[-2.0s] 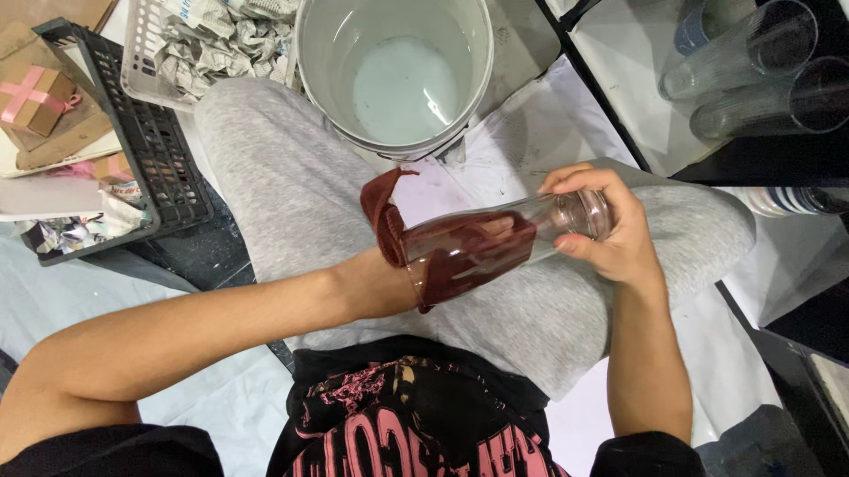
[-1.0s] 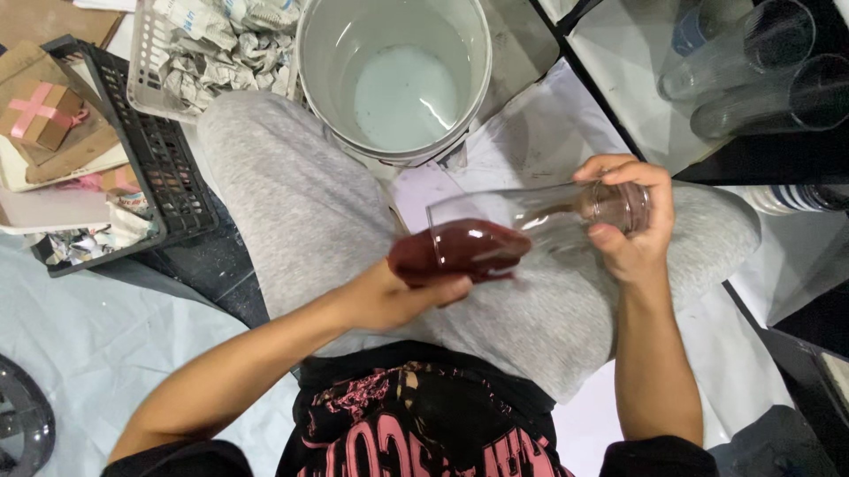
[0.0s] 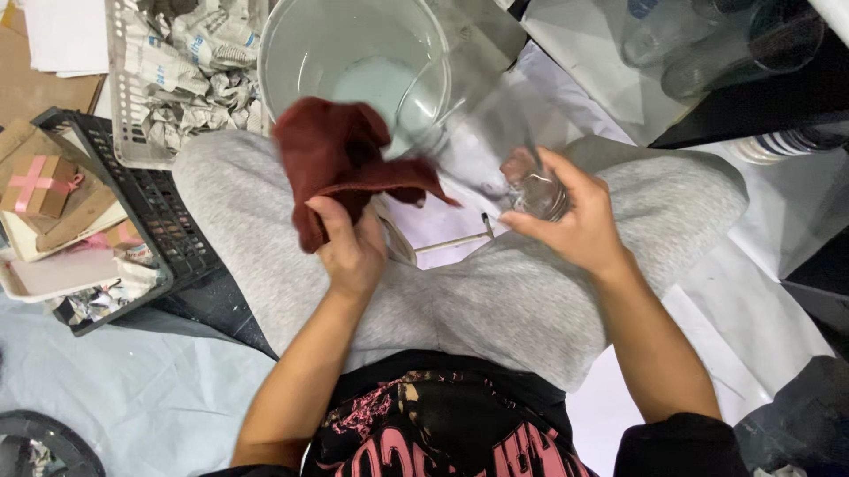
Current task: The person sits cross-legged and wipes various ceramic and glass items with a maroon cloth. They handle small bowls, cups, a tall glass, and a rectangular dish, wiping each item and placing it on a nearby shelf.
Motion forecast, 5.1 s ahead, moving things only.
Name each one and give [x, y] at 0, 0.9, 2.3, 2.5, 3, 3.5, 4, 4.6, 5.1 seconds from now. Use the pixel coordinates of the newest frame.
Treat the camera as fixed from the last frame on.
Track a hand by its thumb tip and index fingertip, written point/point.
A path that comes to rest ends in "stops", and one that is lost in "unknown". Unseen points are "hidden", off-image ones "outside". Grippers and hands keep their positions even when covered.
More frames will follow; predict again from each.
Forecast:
maroon cloth: [342, 162] [537, 180] [516, 272] [517, 273] [528, 273] [396, 206] [227, 104] [277, 96] [227, 53]
tall clear glass: [484, 146] [593, 145] [774, 186] [768, 171] [772, 170] hidden hidden hidden hidden
left hand: [362, 208]/[320, 196] [549, 197]/[557, 153] [447, 226]/[509, 225] [470, 249]/[511, 216] [532, 288]/[526, 202] [396, 219]/[399, 147] [211, 78]/[248, 41] [246, 40]/[287, 41] [248, 18]/[260, 13]
right hand: [502, 218]/[520, 148] [531, 221]/[586, 154] [728, 172]/[781, 182] [754, 154]/[792, 153] [756, 166]/[795, 161] [442, 292]/[450, 236] [285, 132]/[262, 95] unknown

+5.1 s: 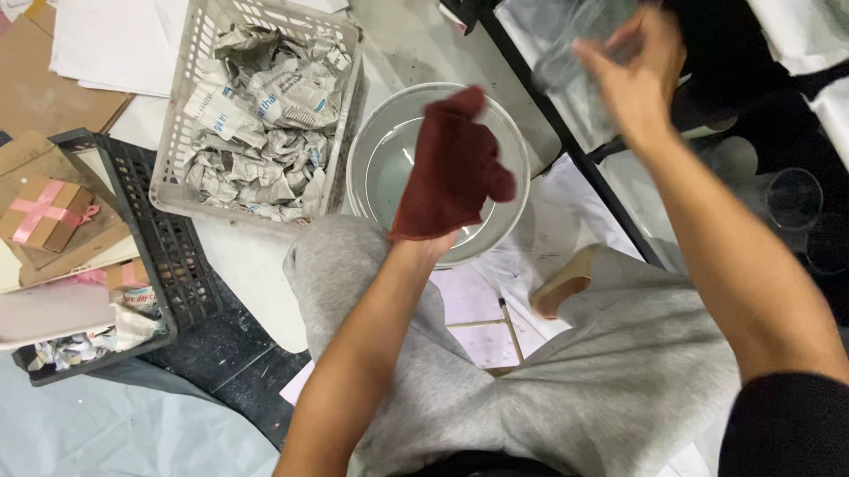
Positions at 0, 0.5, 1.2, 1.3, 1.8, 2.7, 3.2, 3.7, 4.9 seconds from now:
maroon cloth: [451, 166] [542, 255] [546, 251] [547, 259] [542, 254] [524, 243] [521, 244] [539, 225] [538, 227]
tall clear glass: [584, 46] [590, 182] [519, 176] [517, 194] [504, 214] [504, 191] [503, 193] [508, 184] [507, 194]
left hand: [503, 153]/[488, 137] [569, 274]/[562, 201] [521, 218]/[552, 208] [521, 207]/[548, 204] [506, 191]/[533, 192] [506, 194]/[534, 190] [506, 192]/[530, 187] [503, 188]/[536, 187] [544, 229]/[555, 193]
right hand: [578, 48]/[622, 43] [621, 185]/[650, 177] [565, 272]/[574, 214] [565, 260]/[570, 216] [553, 261]/[566, 220] [544, 274]/[533, 260] [533, 287]/[525, 262] [592, 240]/[607, 215] [563, 267]/[536, 260]

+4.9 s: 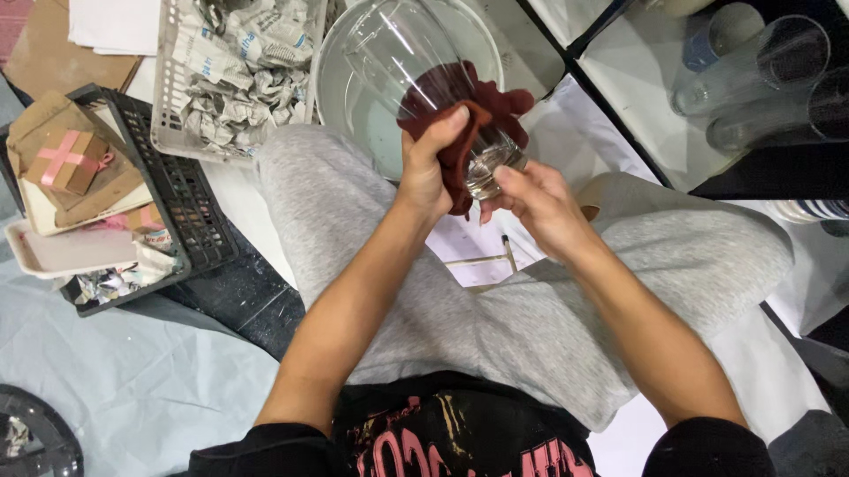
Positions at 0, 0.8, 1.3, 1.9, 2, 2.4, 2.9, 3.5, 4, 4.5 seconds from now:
maroon cloth: [462, 122] [421, 121] [422, 120] [485, 226] [499, 237] [490, 197] [471, 156] [502, 178] [497, 172] [485, 173]
tall clear glass: [431, 93] [451, 117] [517, 165] [502, 221] [493, 235] [560, 190] [601, 133] [569, 164] [566, 151] [557, 164]
left hand: [462, 118]/[480, 86] [392, 75]/[432, 70] [434, 143]/[446, 99] [508, 197]/[522, 214] [515, 192]/[533, 215] [484, 154]/[524, 165] [467, 167]/[497, 130] [522, 225]/[523, 204] [513, 209]/[513, 206] [491, 174]/[489, 183]
right hand: [501, 169]/[482, 170] [505, 196]/[536, 134] [552, 209]/[589, 149] [571, 166]/[545, 172] [566, 177]/[538, 176] [664, 151]/[623, 131] [726, 131]/[676, 125] [680, 132]/[642, 130] [654, 140]/[644, 109] [626, 162]/[623, 125]

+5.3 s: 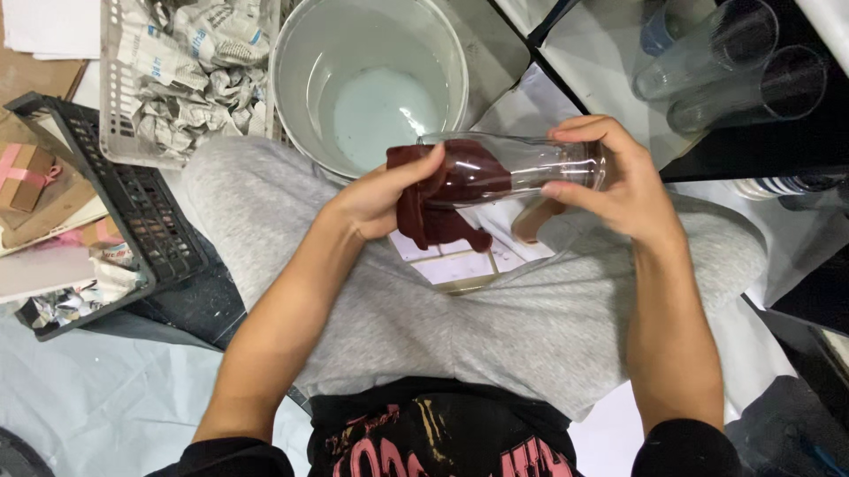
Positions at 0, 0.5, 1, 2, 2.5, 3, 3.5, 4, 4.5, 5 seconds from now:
maroon cloth: [444, 192] [442, 184] [440, 166] [423, 196] [451, 202] [435, 230] [491, 286] [485, 300] [484, 281] [477, 279]
tall clear glass: [511, 168] [501, 167] [525, 145] [481, 167] [505, 176] [517, 198] [508, 261] [508, 266] [488, 265] [482, 253]
left hand: [443, 154]/[478, 155] [455, 159]/[471, 156] [462, 188]/[466, 144] [416, 223]/[462, 173] [464, 246]/[475, 194] [450, 315]/[441, 263] [497, 373]/[498, 319] [498, 381]/[517, 283] [478, 370]/[499, 297] [480, 364]/[508, 283]
right hand: [546, 191]/[560, 144] [576, 125]/[548, 137] [570, 150]/[584, 115] [532, 138]/[534, 120] [566, 155]/[561, 126] [590, 165]/[575, 131] [569, 210]/[542, 170] [573, 218]/[550, 173] [559, 223]/[529, 181] [567, 189]/[515, 152]

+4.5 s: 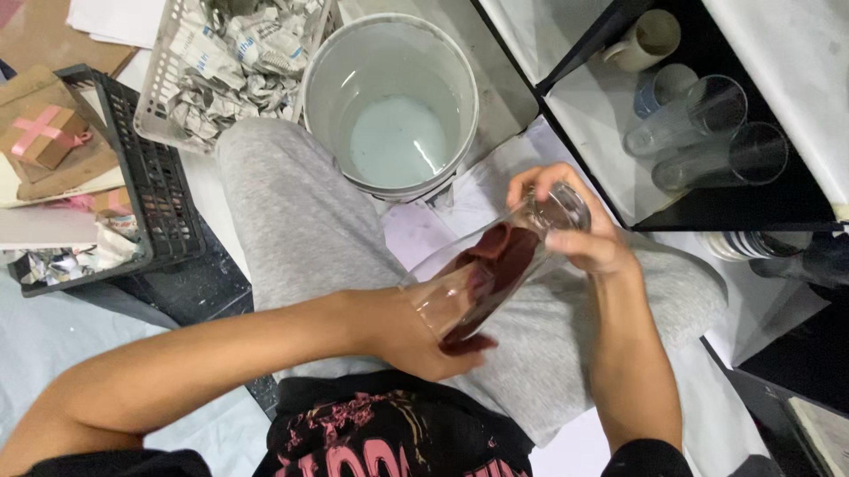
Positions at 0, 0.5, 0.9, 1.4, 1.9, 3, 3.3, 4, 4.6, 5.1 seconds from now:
maroon cloth: [488, 281] [483, 272] [469, 257] [429, 309] [373, 215] [646, 384] [679, 376] [680, 385] [680, 388] [716, 376]
tall clear glass: [494, 265] [490, 252] [514, 241] [501, 252] [543, 202] [742, 398] [778, 370] [781, 313] [769, 311] [814, 327]
left hand: [474, 363]/[500, 297] [477, 351]/[512, 279] [448, 314]/[466, 284] [389, 262]/[461, 259] [329, 174]/[393, 160] [669, 348]/[683, 347] [691, 345]/[719, 360] [682, 347]/[713, 357] [685, 346]/[718, 364] [775, 409]/[754, 426]
right hand: [562, 231]/[538, 196] [571, 202]/[528, 173] [610, 211]/[574, 159] [570, 252]/[567, 182] [590, 248]/[624, 192] [651, 415]/[677, 362] [695, 338]/[753, 354] [770, 290]/[788, 314] [746, 299]/[776, 313] [727, 321]/[747, 321]

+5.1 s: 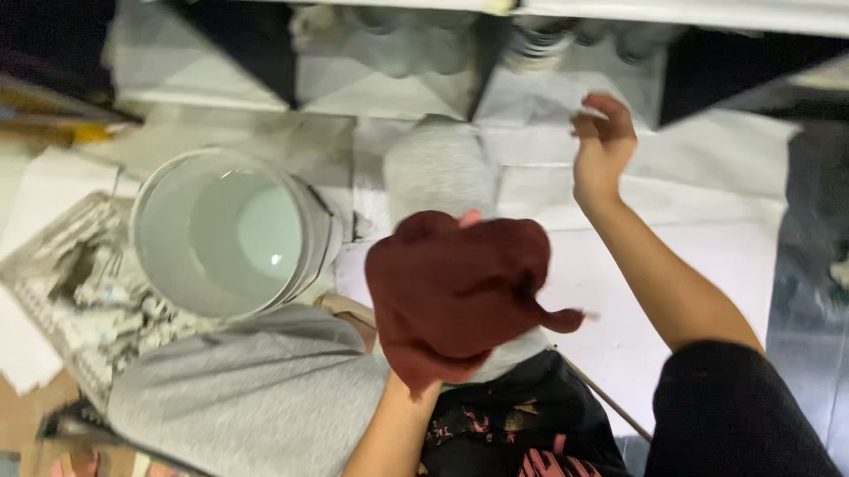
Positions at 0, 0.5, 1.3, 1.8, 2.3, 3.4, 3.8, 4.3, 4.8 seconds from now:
maroon cloth: [454, 294] [262, 353] [125, 369] [102, 368] [147, 347] [153, 385] [159, 395] [178, 372] [221, 349]
pale green rectangular dish: hidden hidden hidden hidden hidden [66, 209] [81, 276] [57, 236] [154, 327]
left hand: [520, 270]/[528, 295] [312, 328]/[305, 333] [111, 353]/[148, 319] [142, 326]/[107, 314] [82, 349]/[133, 307] [130, 398]/[129, 370] [132, 402]/[138, 367] [179, 366]/[173, 355] [150, 341]/[166, 316]
right hand: [580, 119]/[592, 102] [388, 218]/[377, 198] [45, 49]/[55, 81] unknown

